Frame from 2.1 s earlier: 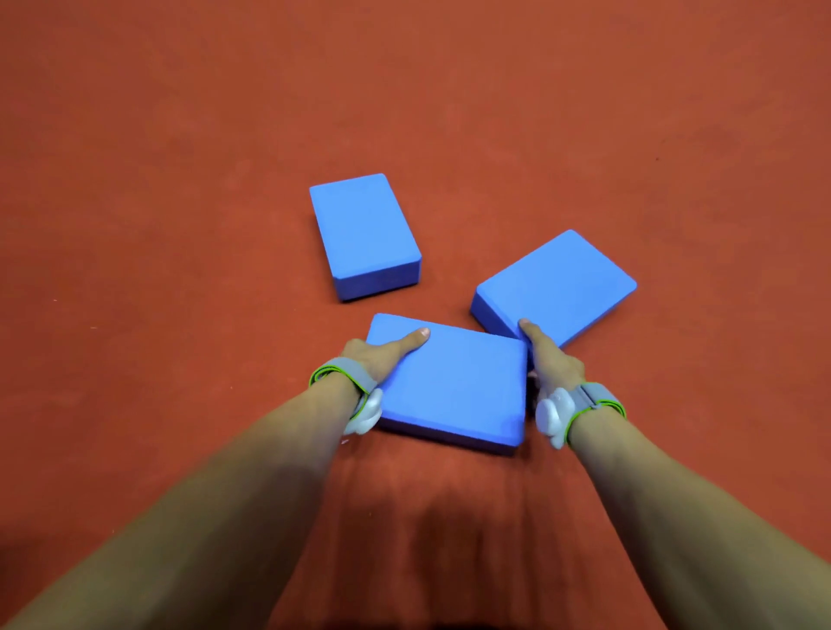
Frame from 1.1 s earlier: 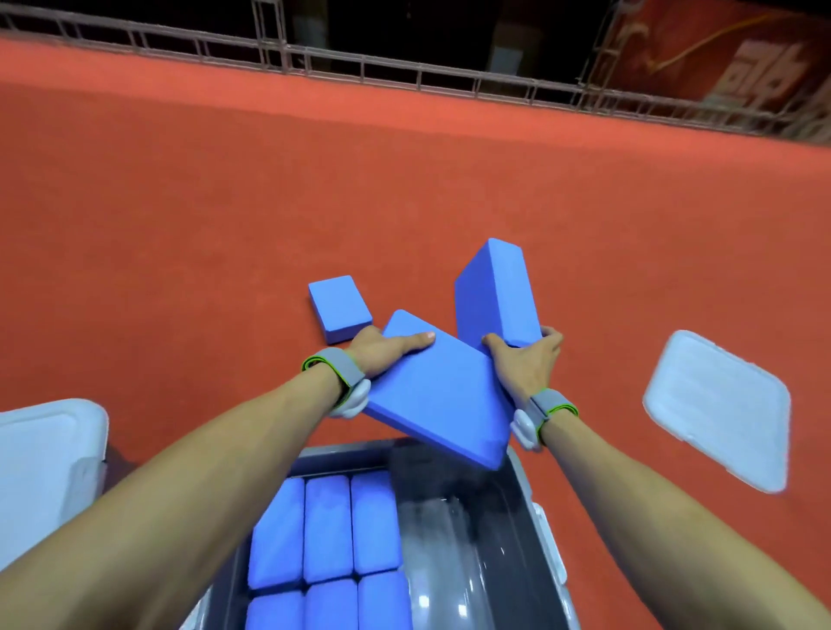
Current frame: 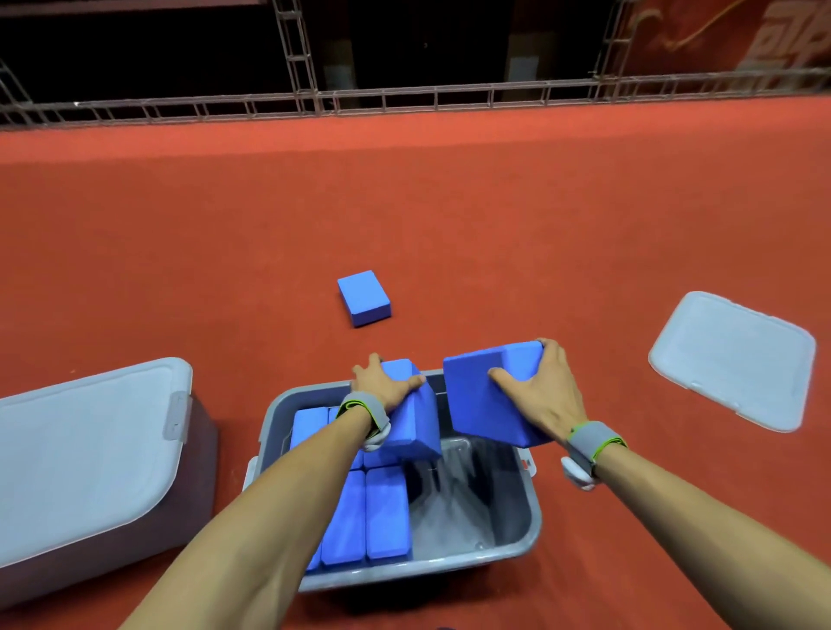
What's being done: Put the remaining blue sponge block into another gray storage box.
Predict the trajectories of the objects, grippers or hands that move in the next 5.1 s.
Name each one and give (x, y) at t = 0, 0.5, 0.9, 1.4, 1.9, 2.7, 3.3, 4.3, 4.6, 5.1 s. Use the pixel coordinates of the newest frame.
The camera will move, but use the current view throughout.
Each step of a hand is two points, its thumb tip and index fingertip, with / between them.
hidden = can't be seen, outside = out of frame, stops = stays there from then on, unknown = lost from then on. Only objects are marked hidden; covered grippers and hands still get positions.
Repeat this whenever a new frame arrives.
blue sponge block: (410, 416) (429, 414) (421, 434) (420, 444) (417, 436) stops
blue sponge block: (493, 394) (481, 419) (461, 429) (454, 440) (463, 456) (441, 492) (437, 510) stops
left hand: (426, 378)/(380, 363) (440, 382)/(405, 366) (420, 409)/(406, 386) (428, 476)/(415, 428) (413, 458)/(412, 415) (386, 479)/(388, 440) (391, 491)/(388, 449) (383, 372)/(382, 367) (379, 359)/(375, 364) (347, 387)/(347, 350)
right hand: (496, 374)/(531, 349) (464, 389)/(501, 377) (436, 403)/(473, 387) (429, 413)/(465, 399) (435, 418)/(465, 400) (403, 451)/(436, 430) (425, 483)/(447, 445) (399, 360)/(403, 363) (383, 330)/(387, 337) (373, 306)/(379, 325)

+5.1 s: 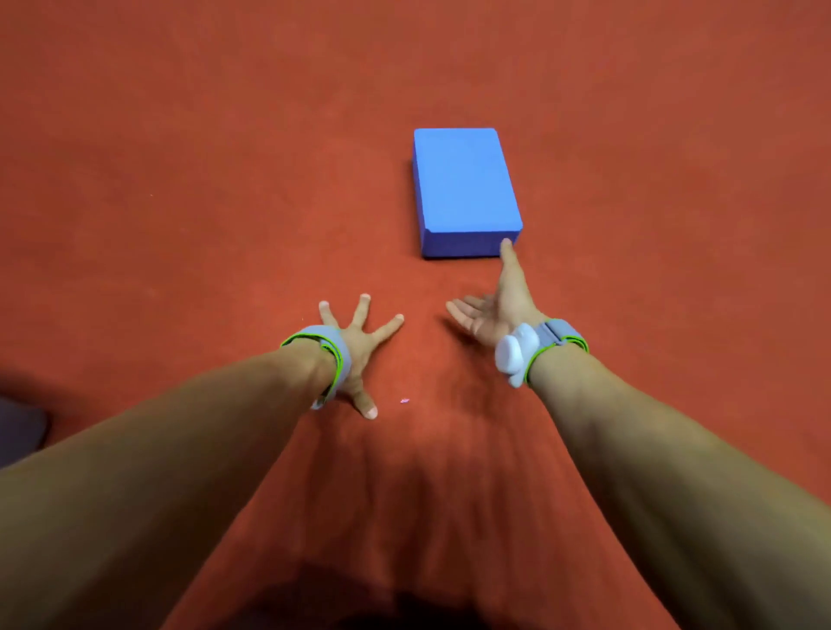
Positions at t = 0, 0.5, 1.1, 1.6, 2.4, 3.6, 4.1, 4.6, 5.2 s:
blue sponge block: (465, 188) (465, 183) (530, 283) hidden hidden outside outside outside outside
left hand: (373, 413)/(397, 312) (376, 414)/(403, 315) (401, 341)/(404, 271) unknown
right hand: (497, 235)/(485, 276) (448, 181)/(438, 229) (511, 274)/(523, 311) unknown

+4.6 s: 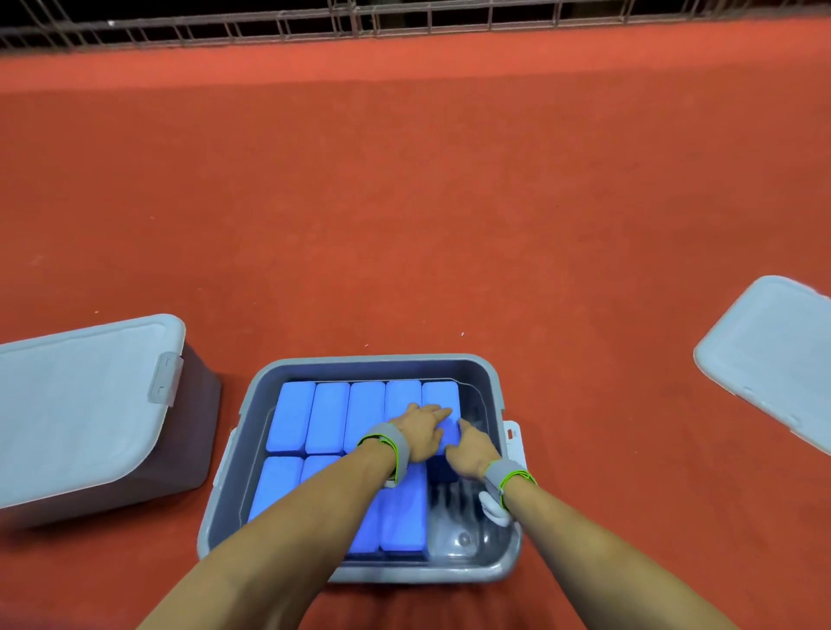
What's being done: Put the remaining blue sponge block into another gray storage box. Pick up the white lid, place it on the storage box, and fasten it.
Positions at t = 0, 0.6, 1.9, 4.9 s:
white storage box lid: (774, 357) (774, 357) (774, 357) (741, 346)
left hand: (435, 430)/(445, 407) (477, 452)/(484, 420) (711, 411)/(670, 391) (737, 347)/(718, 339)
right hand: (452, 447)/(461, 426) (481, 458)/(482, 437) (704, 432)/(693, 439) (755, 370)/(750, 393)

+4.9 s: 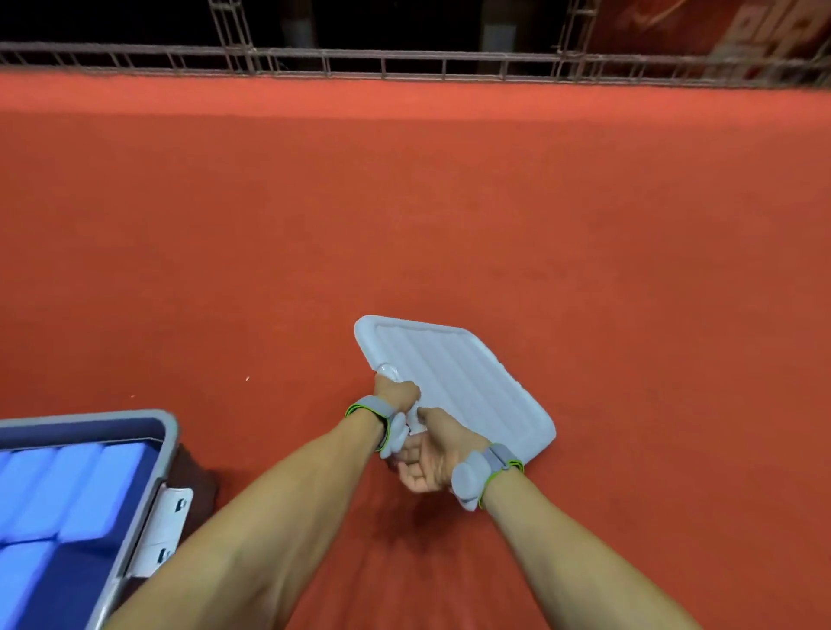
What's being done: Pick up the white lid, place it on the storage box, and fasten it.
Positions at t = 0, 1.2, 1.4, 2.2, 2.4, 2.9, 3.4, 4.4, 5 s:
white storage box lid: (457, 387) outside outside outside outside outside outside outside outside
left hand: (417, 392)/(403, 384) outside outside outside outside outside outside outside (24, 541)/(63, 501)
right hand: (417, 417)/(392, 445) (73, 498)/(85, 489) (51, 507)/(67, 496) outside outside outside outside outside (43, 551)/(104, 487)

